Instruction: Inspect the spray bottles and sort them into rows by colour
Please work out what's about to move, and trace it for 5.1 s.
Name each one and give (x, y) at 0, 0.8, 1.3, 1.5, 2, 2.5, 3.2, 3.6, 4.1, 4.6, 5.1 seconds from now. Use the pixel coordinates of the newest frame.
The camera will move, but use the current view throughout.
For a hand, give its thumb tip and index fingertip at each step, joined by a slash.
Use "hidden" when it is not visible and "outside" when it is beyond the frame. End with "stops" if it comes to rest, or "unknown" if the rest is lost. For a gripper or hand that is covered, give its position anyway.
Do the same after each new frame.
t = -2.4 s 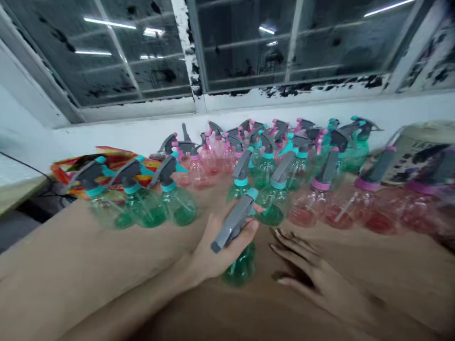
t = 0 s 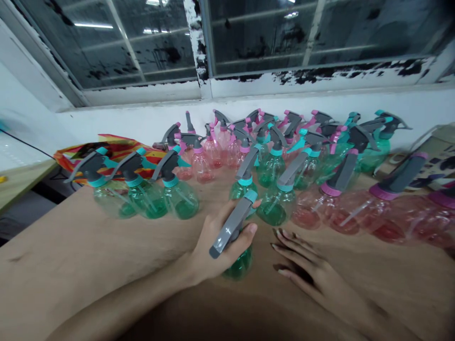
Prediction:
green spray bottle with grey trigger: (236, 246) (236, 247) (236, 244) (235, 245) (234, 241) (221, 217) (206, 192) stops
green spray bottle with grey trigger: (244, 186) (244, 186) (244, 186) (244, 186) (244, 186) (244, 186) (244, 186) (242, 191) (236, 236) (254, 304) (260, 260)
left hand: (254, 227)/(257, 206) (254, 226)/(256, 214) (255, 227)/(257, 212) (254, 234)/(256, 209) (244, 238)/(241, 224) unknown
right hand: (286, 273)/(274, 248) (286, 273)/(274, 248) (285, 272)/(272, 247) (284, 273)/(272, 248) (284, 272)/(272, 247) (286, 272)/(274, 247) (248, 211)/(257, 186) (234, 202)/(251, 180) (227, 253)/(250, 226) outside/(260, 276) (310, 272)/(298, 250)

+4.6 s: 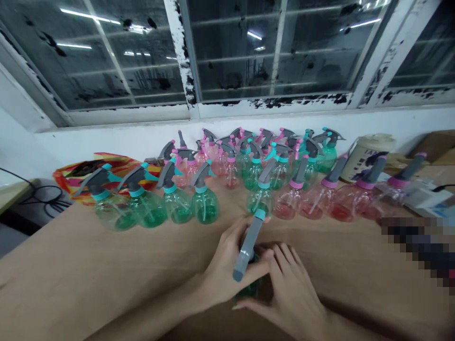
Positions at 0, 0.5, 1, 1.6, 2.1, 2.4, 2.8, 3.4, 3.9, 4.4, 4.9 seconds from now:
green spray bottle with grey trigger: (248, 266) (250, 238) (250, 236) (251, 232) (251, 233) (251, 232) stops
left hand: (268, 255)/(270, 225) (256, 224)/(266, 204) (257, 223)/(264, 217) (257, 222)/(265, 203) (256, 223)/(264, 203) (257, 223)/(265, 205) (260, 219)/(264, 207) (260, 221)/(263, 205) (260, 221)/(263, 205) (258, 217)/(262, 213) (259, 217)/(262, 206)
right hand: (238, 311)/(252, 255) (291, 252)/(281, 237) (281, 250)/(272, 232) stops

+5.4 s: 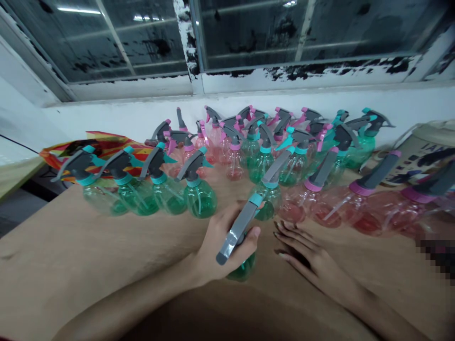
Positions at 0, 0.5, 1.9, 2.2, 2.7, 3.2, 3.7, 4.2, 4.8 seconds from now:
green spray bottle with grey trigger: (240, 247) (238, 249) (239, 250) (239, 250) (242, 252) (229, 222) (232, 190) stops
green spray bottle with grey trigger: (268, 190) (268, 190) (268, 190) (268, 190) (268, 190) (268, 190) (268, 190) (267, 192) (262, 234)
left hand: (258, 230)/(262, 218) (253, 229)/(260, 224) (257, 231)/(262, 221) (256, 231)/(257, 227) (257, 252)/(250, 213) (234, 221)/(228, 210) (237, 190)/(226, 168) (215, 246)/(194, 203) (249, 270)/(243, 224)
right hand: (285, 257)/(275, 236) (285, 257)/(276, 236) (285, 257)/(275, 235) (285, 257)/(274, 235) (285, 256)/(274, 235) (286, 256)/(276, 237) (287, 214)/(289, 199) (260, 196)/(280, 179) (258, 239)/(279, 222)

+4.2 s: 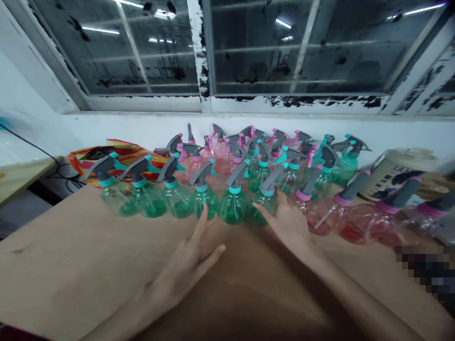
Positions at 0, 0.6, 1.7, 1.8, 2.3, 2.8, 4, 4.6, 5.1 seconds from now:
green spray bottle with grey trigger: (265, 199) (261, 233) (234, 242) (233, 241) (232, 241) (234, 240) (235, 237) stops
left hand: (219, 244)/(203, 205) (249, 263)/(244, 224) (247, 231)/(256, 224) (248, 230)/(251, 228) (237, 235)/(250, 220) (240, 235)/(257, 213) (243, 232)/(255, 217) (242, 229)/(253, 210) (244, 229)/(254, 217)
right hand: (259, 202)/(277, 189) (257, 239)/(275, 226) (276, 263)/(270, 236) (276, 262)/(271, 235) (277, 258)/(271, 234) (279, 259)/(271, 240) stops

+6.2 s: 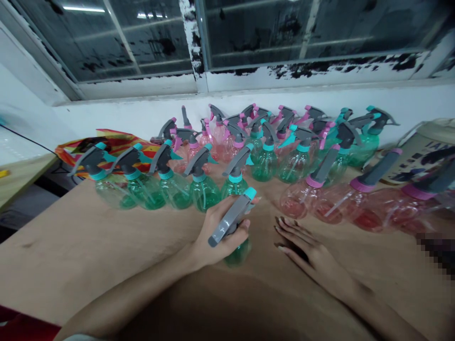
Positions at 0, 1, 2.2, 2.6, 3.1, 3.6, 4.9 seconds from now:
green spray bottle with grey trigger: (235, 233) (242, 231) (244, 230) (244, 231) (245, 229) (255, 231) (269, 189)
left hand: (247, 222)/(257, 205) (262, 218)/(271, 205) (266, 220)/(271, 208) (265, 218)/(265, 214) (270, 217)/(271, 201) (262, 242)/(253, 200) (227, 251)/(231, 246)
right hand: (285, 249)/(275, 228) (283, 247)/(274, 227) (283, 248)/(275, 227) (283, 248)/(275, 227) (272, 258)/(275, 223) (248, 251)/(267, 220) (302, 191)/(319, 176)

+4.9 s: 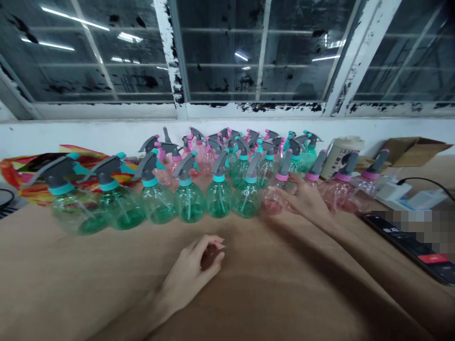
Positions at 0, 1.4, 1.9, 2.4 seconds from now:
pink spray bottle with grey trigger: (278, 188) (223, 250) (230, 233) (230, 227)
right hand: (276, 187)/(285, 176) (241, 280)/(235, 234) (278, 247)/(269, 224) (279, 250)/(271, 227)

